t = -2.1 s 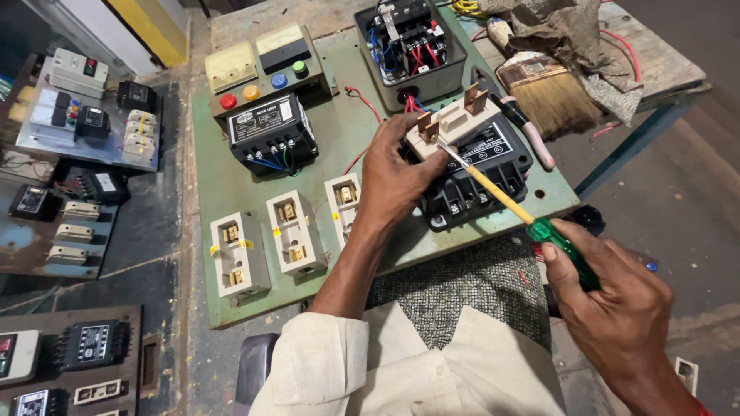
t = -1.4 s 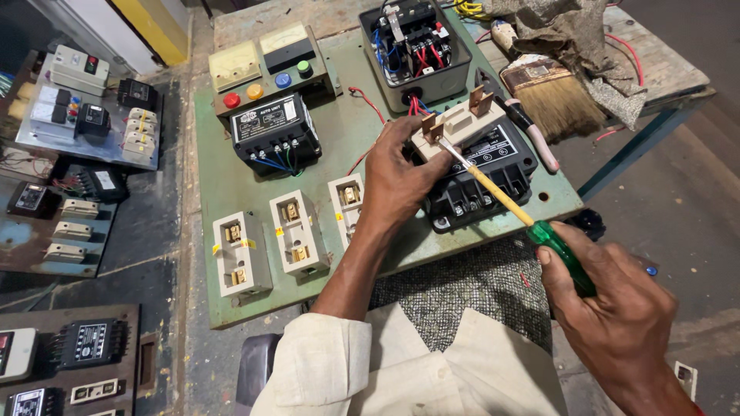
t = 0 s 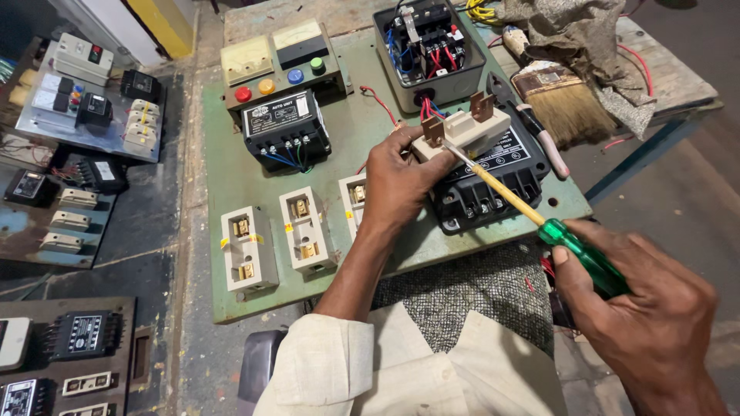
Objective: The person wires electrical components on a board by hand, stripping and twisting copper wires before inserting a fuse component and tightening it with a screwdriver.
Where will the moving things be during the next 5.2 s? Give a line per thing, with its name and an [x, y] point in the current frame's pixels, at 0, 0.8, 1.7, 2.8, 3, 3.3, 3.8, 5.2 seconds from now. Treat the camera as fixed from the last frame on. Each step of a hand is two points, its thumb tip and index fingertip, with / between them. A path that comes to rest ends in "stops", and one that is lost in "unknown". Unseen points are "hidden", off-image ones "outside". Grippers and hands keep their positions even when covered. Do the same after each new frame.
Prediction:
green-handled screwdriver with yellow shaft: [534, 217] [519, 212] [471, 196] [448, 207] [447, 208] [452, 208] [448, 210] [449, 201]
white ceramic fuse carrier with copper blades: [461, 132] [459, 133] [383, 142] [374, 160] stops
left hand: [453, 154]/[437, 130] [446, 153]/[426, 131] [387, 152]/[362, 131] [379, 162]/[360, 145] stops
right hand: [563, 251]/[574, 218] [545, 255]/[556, 214] [509, 223]/[518, 187] [484, 232]/[493, 206] [483, 235]/[492, 206] [490, 228]/[498, 204] [485, 232]/[494, 204] [473, 225]/[497, 178]

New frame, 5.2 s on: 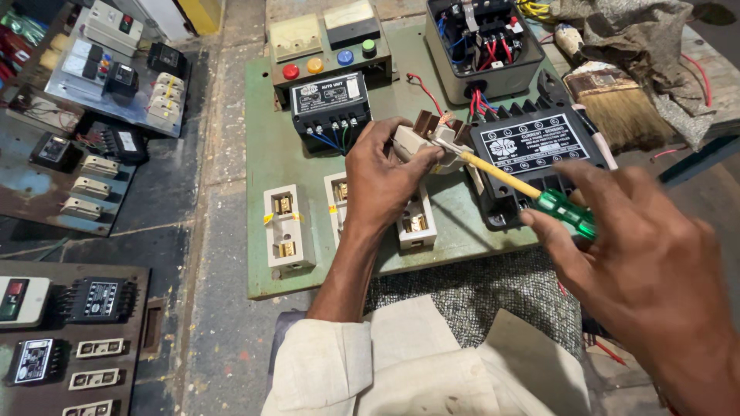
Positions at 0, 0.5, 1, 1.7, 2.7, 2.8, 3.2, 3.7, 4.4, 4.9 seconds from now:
green-handled screwdriver with yellow shaft: [526, 191] [525, 191] [522, 191] [505, 127] [505, 138] stops
white ceramic fuse carrier with copper blades: [431, 144] [431, 145] [427, 146] [430, 144] [418, 146] [421, 147] [421, 145] [421, 145] [399, 160] [394, 190]
thin fuse wire strand: hidden hidden hidden hidden hidden hidden hidden hidden [457, 173] [448, 193]
left hand: [437, 152]/[418, 129] [439, 154]/[419, 128] [434, 156]/[412, 131] [444, 157]/[420, 132] [435, 160]/[416, 128] [439, 162]/[417, 128] [439, 160]/[418, 126] [434, 163]/[417, 125] [401, 156]/[390, 128] [409, 153]/[401, 149]
right hand: [539, 219]/[569, 173] [531, 217]/[567, 172] [527, 211]/[540, 188] [508, 141]/[523, 117] [442, 142]/[451, 141] [449, 135]/[451, 130] [427, 153]/[428, 143] [418, 184]/[414, 158] [497, 162]/[486, 152] [468, 178]/[462, 178]

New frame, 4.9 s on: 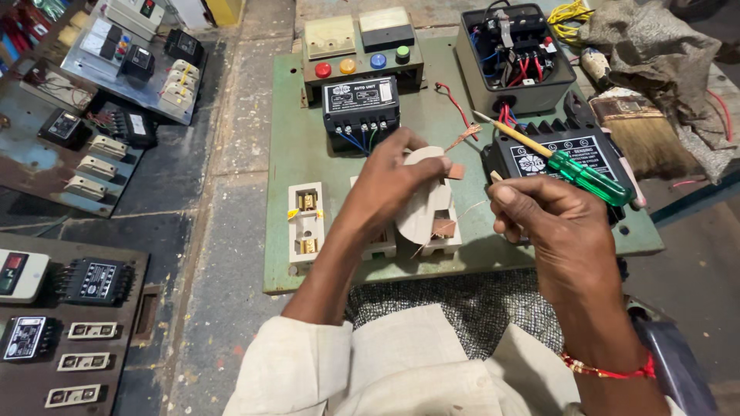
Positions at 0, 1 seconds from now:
white ceramic fuse carrier with copper blades: [424, 196] [454, 205]
left hand: [446, 162]/[434, 157] [460, 191]/[463, 171]
right hand: [504, 190]/[496, 191] [489, 204]/[482, 199]

